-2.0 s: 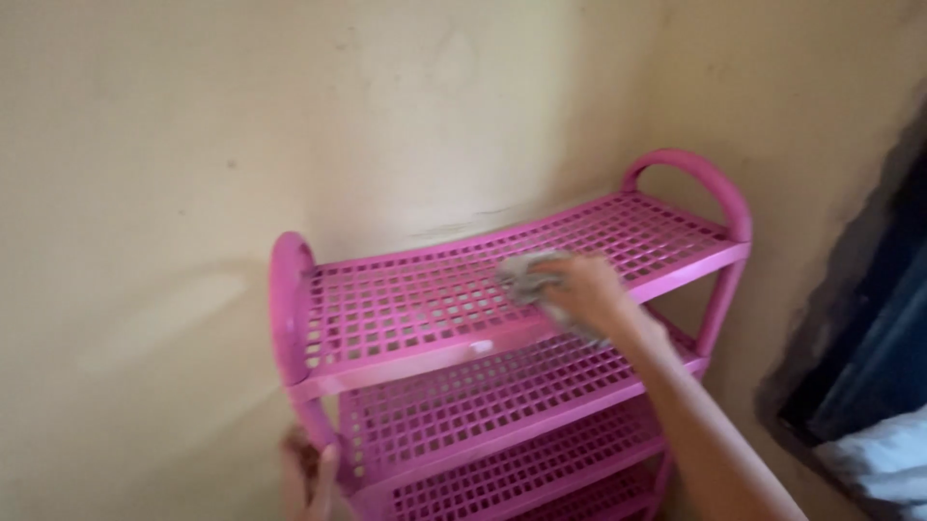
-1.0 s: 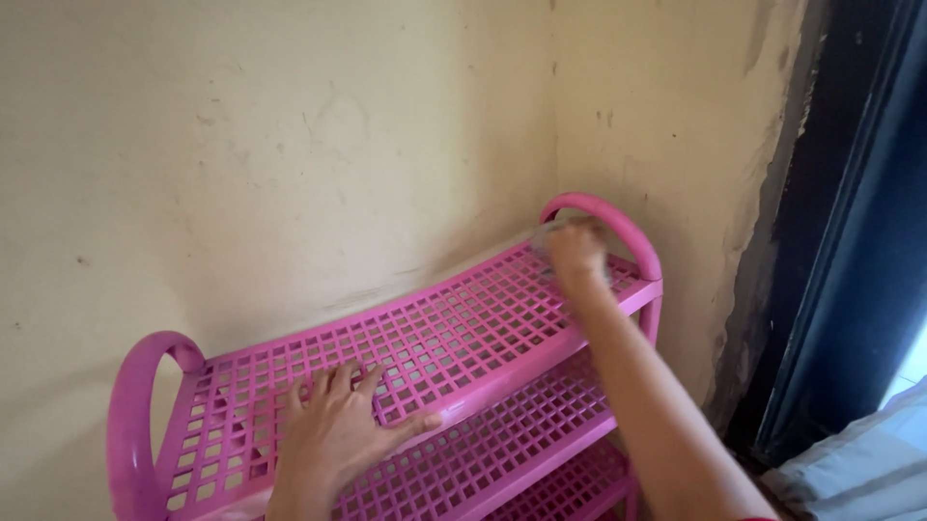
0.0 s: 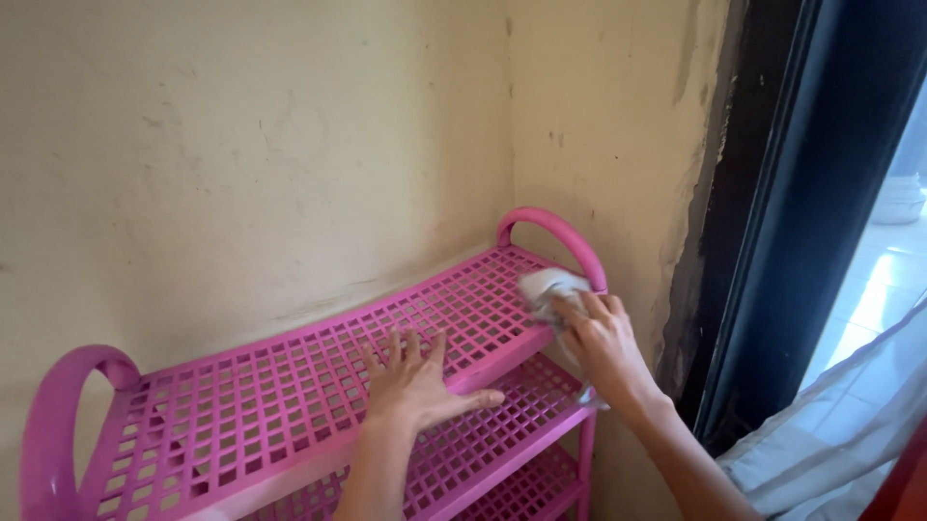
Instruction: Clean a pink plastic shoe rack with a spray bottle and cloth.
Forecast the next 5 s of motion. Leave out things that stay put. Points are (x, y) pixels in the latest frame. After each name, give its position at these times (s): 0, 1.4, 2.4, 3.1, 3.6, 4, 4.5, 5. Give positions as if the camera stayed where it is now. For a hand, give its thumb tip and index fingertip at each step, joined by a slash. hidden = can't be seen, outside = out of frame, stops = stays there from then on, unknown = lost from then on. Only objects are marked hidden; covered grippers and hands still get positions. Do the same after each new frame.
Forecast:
grey cleaning cloth: (553, 295) (516, 227) (519, 260) (521, 291) (512, 293) (475, 328) (447, 380) (536, 273)
left hand: (503, 406)/(437, 330) (498, 380)/(442, 335) (515, 383)/(454, 329) (510, 378)/(450, 328) (457, 424)/(387, 351) (442, 433)/(372, 369) (423, 402)/(380, 367) (410, 394)/(374, 366)
right hand: (562, 337)/(543, 308) (527, 229)/(525, 216) (534, 262)/(516, 240) (532, 310)/(525, 288) (517, 308)/(514, 288) (492, 347)/(489, 316) (463, 410)/(452, 391) (552, 274)/(553, 257)

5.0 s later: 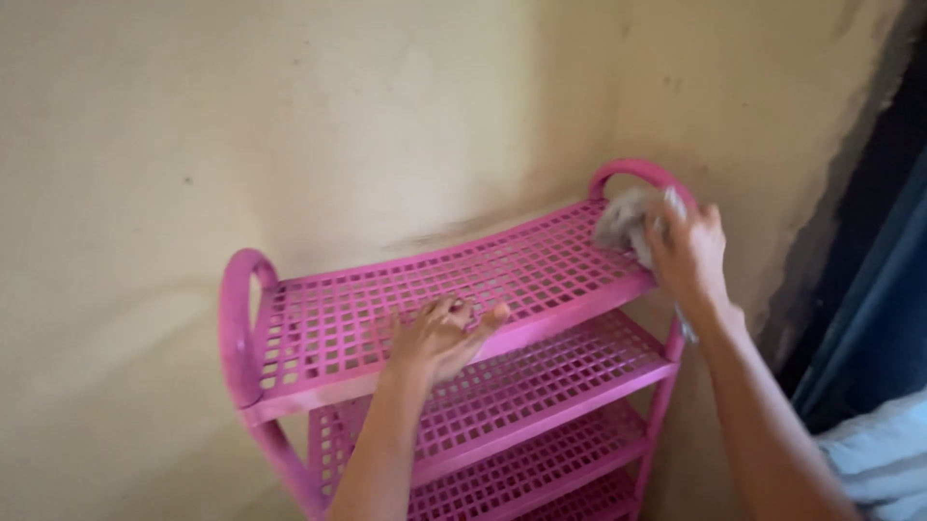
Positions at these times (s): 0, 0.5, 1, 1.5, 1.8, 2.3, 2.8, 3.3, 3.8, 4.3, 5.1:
grey cleaning cloth: (632, 224) (585, 225) (371, 290) (366, 321) (363, 359) (358, 453) (325, 410) (399, 446) (421, 369) (429, 370) (432, 390)
left hand: (502, 316)/(465, 296) (313, 261)/(269, 227) (323, 247)/(323, 227) (311, 253)/(316, 251) (304, 259)/(296, 227) (300, 260)/(296, 284) (301, 265)/(300, 286) (298, 262)/(303, 287) (306, 276)/(296, 257) (338, 338)/(319, 305) (355, 401)/(349, 400)
right hand: (649, 227)/(653, 209) (586, 233)/(587, 210) (382, 310)/(374, 287) (379, 366)/(353, 354) (387, 393)/(379, 384) (360, 486)/(333, 465) (341, 438)/(334, 437) (421, 461)/(404, 458) (439, 369)/(423, 352) (374, 378)/(361, 374) (367, 407)/(353, 391)

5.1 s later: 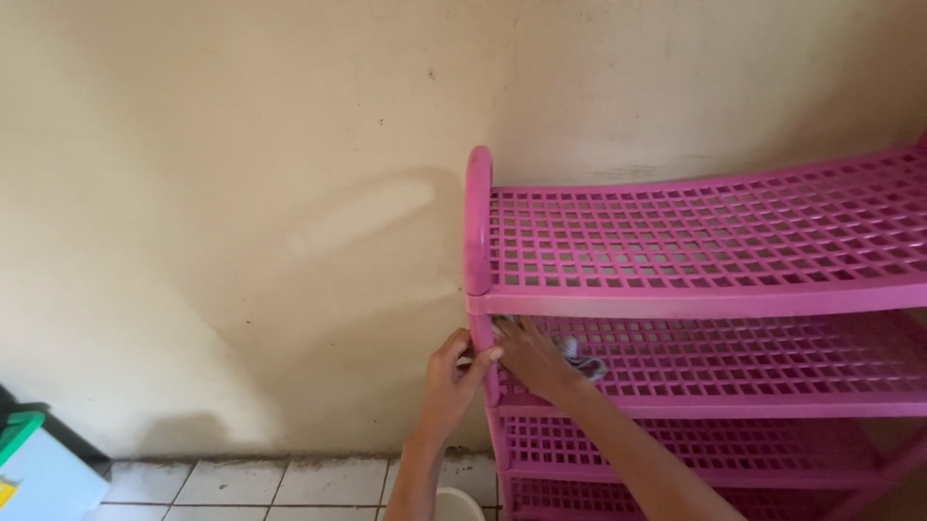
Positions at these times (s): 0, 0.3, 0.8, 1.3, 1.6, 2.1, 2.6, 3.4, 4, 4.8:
grey cleaning cloth: (577, 357) (628, 349) (705, 335) (553, 369) (779, 341) (672, 333) (510, 318) (546, 369) (506, 266) (492, 245)
left hand: (501, 350)/(494, 345) (498, 347)/(493, 343) (497, 346)/(493, 342) (484, 345)/(482, 349) (488, 347)/(485, 351) (498, 347)/(496, 346) (515, 407)/(517, 403) (523, 417)/(521, 408) (538, 422)/(524, 416) (542, 429)/(527, 425)
right hand: (504, 352)/(493, 332) (555, 302)/(555, 301) (661, 305)/(666, 295) (597, 407)/(537, 386) (815, 386)/(811, 376) (651, 346)/(641, 339) (520, 329)/(507, 319) (564, 403)/(544, 371) (501, 274)/(505, 246) (483, 228)/(498, 205)

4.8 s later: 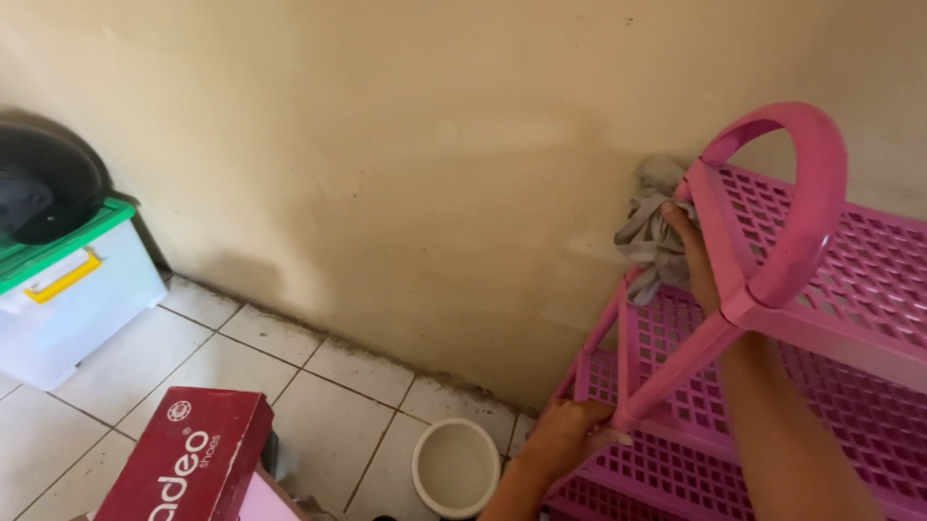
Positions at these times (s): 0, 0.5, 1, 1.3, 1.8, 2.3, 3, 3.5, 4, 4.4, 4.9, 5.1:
grey cleaning cloth: (655, 232) (636, 268) (627, 293) (615, 306) (624, 369) (784, 422) (791, 409) (856, 466) (759, 459) (657, 428) outside outside
left hand: (633, 443)/(609, 430) (629, 448)/(603, 437) (627, 450)/(602, 436) (618, 443)/(603, 431) (591, 427)/(595, 413) (615, 440)/(596, 389) (712, 382)/(690, 381) (709, 385)/(677, 395) (709, 372)/(676, 374) (696, 373)/(666, 380) (722, 382)/(678, 393) (735, 387)/(679, 400)
right hand: (659, 209)/(678, 190) (644, 250)/(655, 240) (623, 276)/(637, 258) (634, 293)/(640, 286) (633, 402)/(619, 370) (789, 403)/(807, 373) (749, 435)/(755, 430) (824, 486)/(818, 470) (741, 508)/(738, 496) (622, 469)/(615, 439) outside outside

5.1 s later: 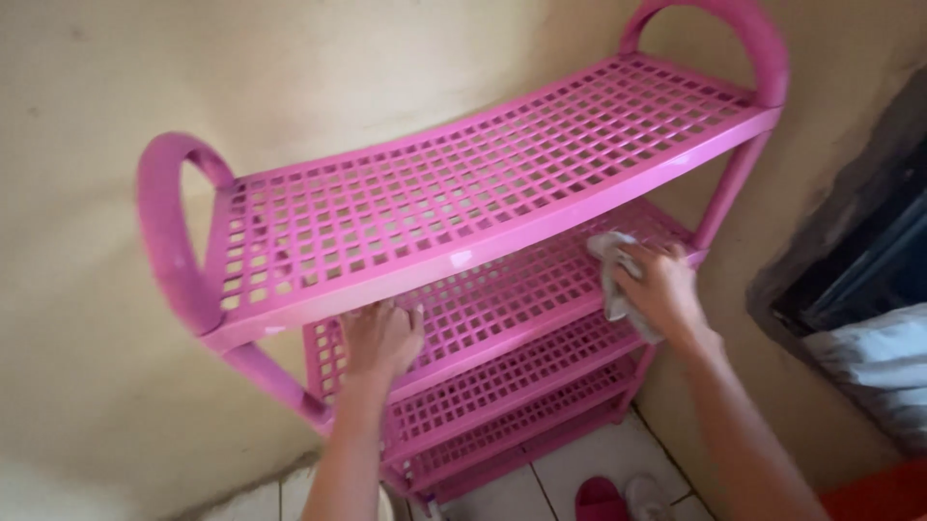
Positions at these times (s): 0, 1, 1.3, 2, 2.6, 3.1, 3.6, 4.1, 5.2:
grey cleaning cloth: (617, 272) (617, 258) (617, 255) (580, 245) (594, 256) hidden hidden hidden (629, 264)
left hand: (419, 308)/(402, 345) (508, 357)/(460, 287) (512, 362)/(464, 292) (513, 358)/(471, 291) (685, 279)/(643, 195) (700, 266)/(635, 183) (709, 275)/(631, 183) (702, 269)/(629, 179) (630, 285)/(613, 220)
right hand: (618, 272)/(622, 246) (577, 211)/(578, 194) (628, 245)/(626, 220) (591, 246)/(591, 237) (593, 252)/(593, 249) (612, 169)/(611, 169) (589, 177)/(597, 167) (580, 201)/(591, 181) (622, 287)/(633, 253)

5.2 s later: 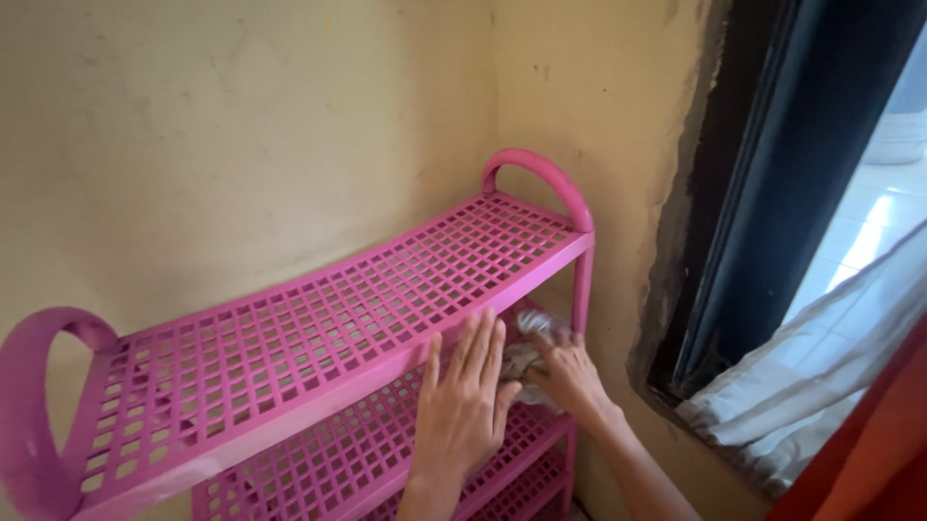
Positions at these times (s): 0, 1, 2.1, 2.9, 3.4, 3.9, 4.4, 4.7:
grey cleaning cloth: (530, 350) (582, 377) (588, 328) (565, 345) (484, 421) (482, 423) (551, 365) (474, 422)
left hand: (514, 375)/(490, 316) (483, 404)/(461, 355) (496, 406)/(473, 360) (448, 411)/(425, 367) (442, 416)/(417, 369) (453, 415)/(431, 367) stops
right hand: (527, 374)/(532, 339) (589, 401)/(596, 376) (579, 351)/(596, 307) (562, 378)/(562, 339) (489, 458)/(488, 409) (483, 461)/(501, 401) (544, 391)/(566, 351) (468, 458)/(482, 409)

